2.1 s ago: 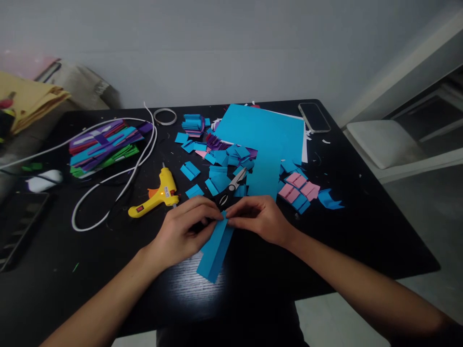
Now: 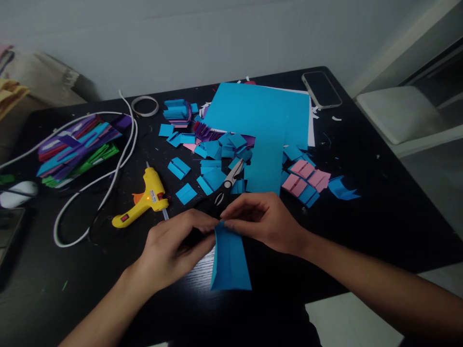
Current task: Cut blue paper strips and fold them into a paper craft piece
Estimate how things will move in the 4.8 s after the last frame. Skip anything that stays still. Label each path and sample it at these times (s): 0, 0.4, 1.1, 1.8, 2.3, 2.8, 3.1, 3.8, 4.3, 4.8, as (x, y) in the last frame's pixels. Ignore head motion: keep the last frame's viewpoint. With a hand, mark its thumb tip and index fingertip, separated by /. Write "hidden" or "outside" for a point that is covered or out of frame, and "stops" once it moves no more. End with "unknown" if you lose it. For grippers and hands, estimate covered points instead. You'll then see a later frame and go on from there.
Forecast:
long folded blue paper strip: (231, 258) (234, 267) (233, 265) (229, 266) (223, 274) (226, 269) (222, 248) (234, 262) (238, 254) (233, 253)
left hand: (214, 234)/(218, 226) (215, 236)/(226, 227) (216, 234)/(224, 225) (218, 237)/(227, 230) (221, 242)/(233, 236) (222, 242)/(232, 235) (218, 233)/(222, 223) (215, 236)/(223, 231) (214, 242)/(216, 237) (208, 223)/(211, 228)
right hand: (221, 230)/(221, 218) (222, 231)/(222, 216) (223, 235)/(220, 220) (225, 238)/(220, 224) (226, 248)/(218, 224) (228, 244)/(216, 225) (239, 225)/(222, 215) (231, 235)/(229, 239) (232, 237)/(228, 240) (226, 227)/(217, 219)

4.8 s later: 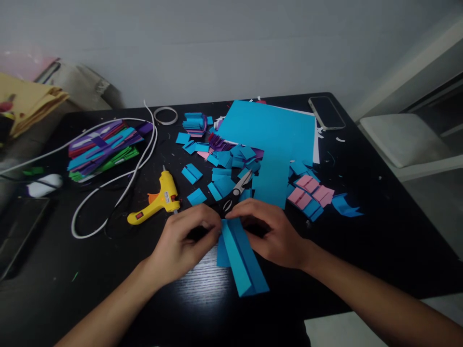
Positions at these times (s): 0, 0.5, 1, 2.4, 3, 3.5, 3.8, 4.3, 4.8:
long folded blue paper strip: (241, 256) (229, 252) (229, 245) (229, 240) (220, 237) (223, 233) (226, 236) stops
small blue paper piece: hidden hidden hidden hidden (227, 161) (232, 161) (223, 210) stops
left hand: (217, 226)/(220, 231) (225, 227)/(225, 226) (224, 217)/(218, 217) (221, 214)/(225, 213) (220, 215)/(220, 206) (217, 209)/(214, 202) (218, 211)/(218, 205) (222, 216)/(222, 205) (223, 219)/(220, 209)
right hand: (235, 231)/(227, 223) (239, 225)/(233, 224) (227, 224)/(231, 207) (227, 224)/(230, 217) (225, 164)/(222, 155) (232, 164)/(236, 158) (222, 214)/(229, 202) (222, 216)/(228, 201) (225, 217)/(228, 205)

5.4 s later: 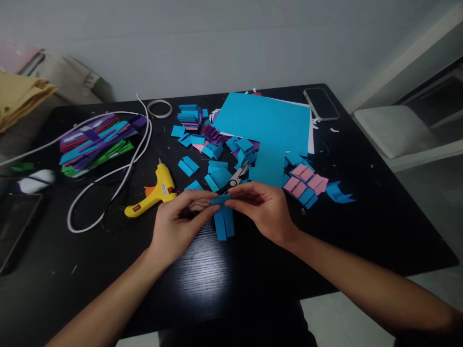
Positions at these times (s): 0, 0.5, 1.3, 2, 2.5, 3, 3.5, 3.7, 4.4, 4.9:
long folded blue paper strip: (224, 220) (222, 221) (222, 223) (223, 227) (232, 225) (238, 232) (242, 241) (244, 233) (240, 231) (279, 244)
left hand: (219, 208)/(216, 197) (216, 205)/(213, 197) (216, 205)/(213, 199) (217, 205)/(213, 204) (219, 210)/(213, 210) (225, 238)/(228, 206) (225, 250)/(232, 219) (222, 228)/(224, 215) (199, 194)/(193, 214) (141, 162)/(146, 187)
right hand: (222, 206)/(228, 193) (222, 206)/(227, 195) (222, 207)/(228, 196) (221, 209)/(226, 197) (222, 208)/(226, 192) (223, 225)/(224, 219) (225, 235)/(222, 229) (225, 229)/(226, 220) (222, 225)/(227, 218) (269, 226)/(263, 227)

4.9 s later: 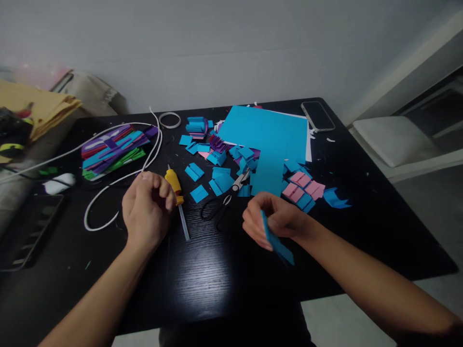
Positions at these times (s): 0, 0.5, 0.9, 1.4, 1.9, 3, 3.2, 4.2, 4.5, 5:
long folded blue paper strip: (276, 241) (270, 221) (246, 234) (239, 234) (239, 222) (230, 232) (231, 233) (228, 223) (228, 218) (226, 216)
left hand: (157, 167)/(159, 189) (203, 195)/(202, 177) (211, 209)/(223, 203) (211, 204)/(206, 218) (218, 208)/(222, 194) (216, 204)/(216, 203) (216, 204)/(216, 205) (220, 209)/(215, 209) (218, 210)/(219, 205) (212, 206)/(215, 199)
right hand: (267, 224)/(262, 226) (261, 198)/(262, 206) (234, 226)/(235, 220) (225, 230)/(228, 222) (226, 210)/(230, 208) (232, 221)/(223, 210) (229, 221)/(223, 215) (225, 221)/(227, 212) (227, 215)/(234, 208) (226, 214)/(229, 202)

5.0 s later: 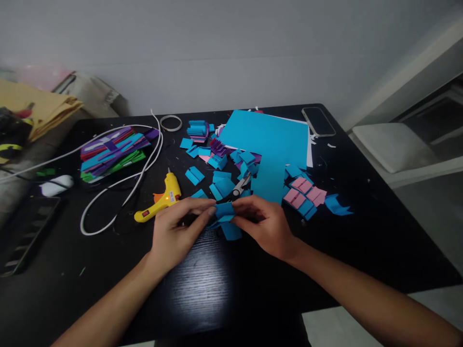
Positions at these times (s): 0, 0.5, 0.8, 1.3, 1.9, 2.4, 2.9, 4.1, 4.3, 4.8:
long folded blue paper strip: (226, 222) (224, 216) (221, 211) (220, 221) (225, 210) (234, 206) (236, 207) (226, 210) stops
left hand: (212, 211)/(215, 205) (210, 204)/(208, 206) (197, 205)/(203, 187) (217, 218)/(218, 214) (211, 212)/(209, 212) (215, 215)/(213, 216) (218, 216)/(216, 219) (221, 213)/(218, 219) stops
right hand: (227, 220)/(230, 207) (226, 221)/(227, 208) (230, 213)/(226, 205) (230, 219)/(227, 212) (228, 216)/(230, 200) (229, 212)/(229, 208) (230, 209)/(229, 206) (222, 219)/(233, 219) (222, 219)/(231, 217) (227, 213)/(228, 213)

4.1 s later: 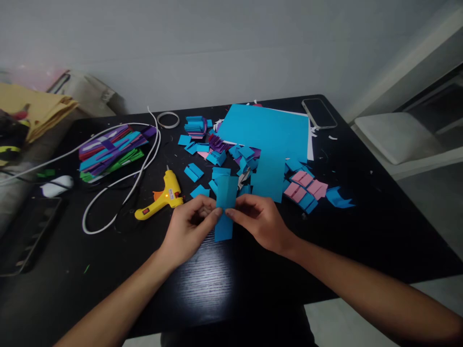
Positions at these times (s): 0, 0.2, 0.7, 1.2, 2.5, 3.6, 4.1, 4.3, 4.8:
long folded blue paper strip: (225, 206) (225, 207) (223, 205) (227, 206) (215, 206) (227, 218) (227, 220) (227, 222) (228, 224)
left hand: (221, 209)/(218, 215) (221, 210)/(218, 215) (218, 208)/(216, 212) (217, 211)/(221, 208) (223, 210)/(209, 185) (220, 211)/(221, 205) (220, 210)/(221, 207) (220, 211)/(221, 209) (222, 212)/(225, 210)
right hand: (221, 215)/(232, 215) (222, 215)/(231, 213) (226, 209)/(227, 209) (229, 211)/(230, 209) (231, 209)/(230, 204) (227, 210)/(225, 202) (226, 212)/(226, 202) (226, 210)/(227, 205) (226, 210)/(227, 208)

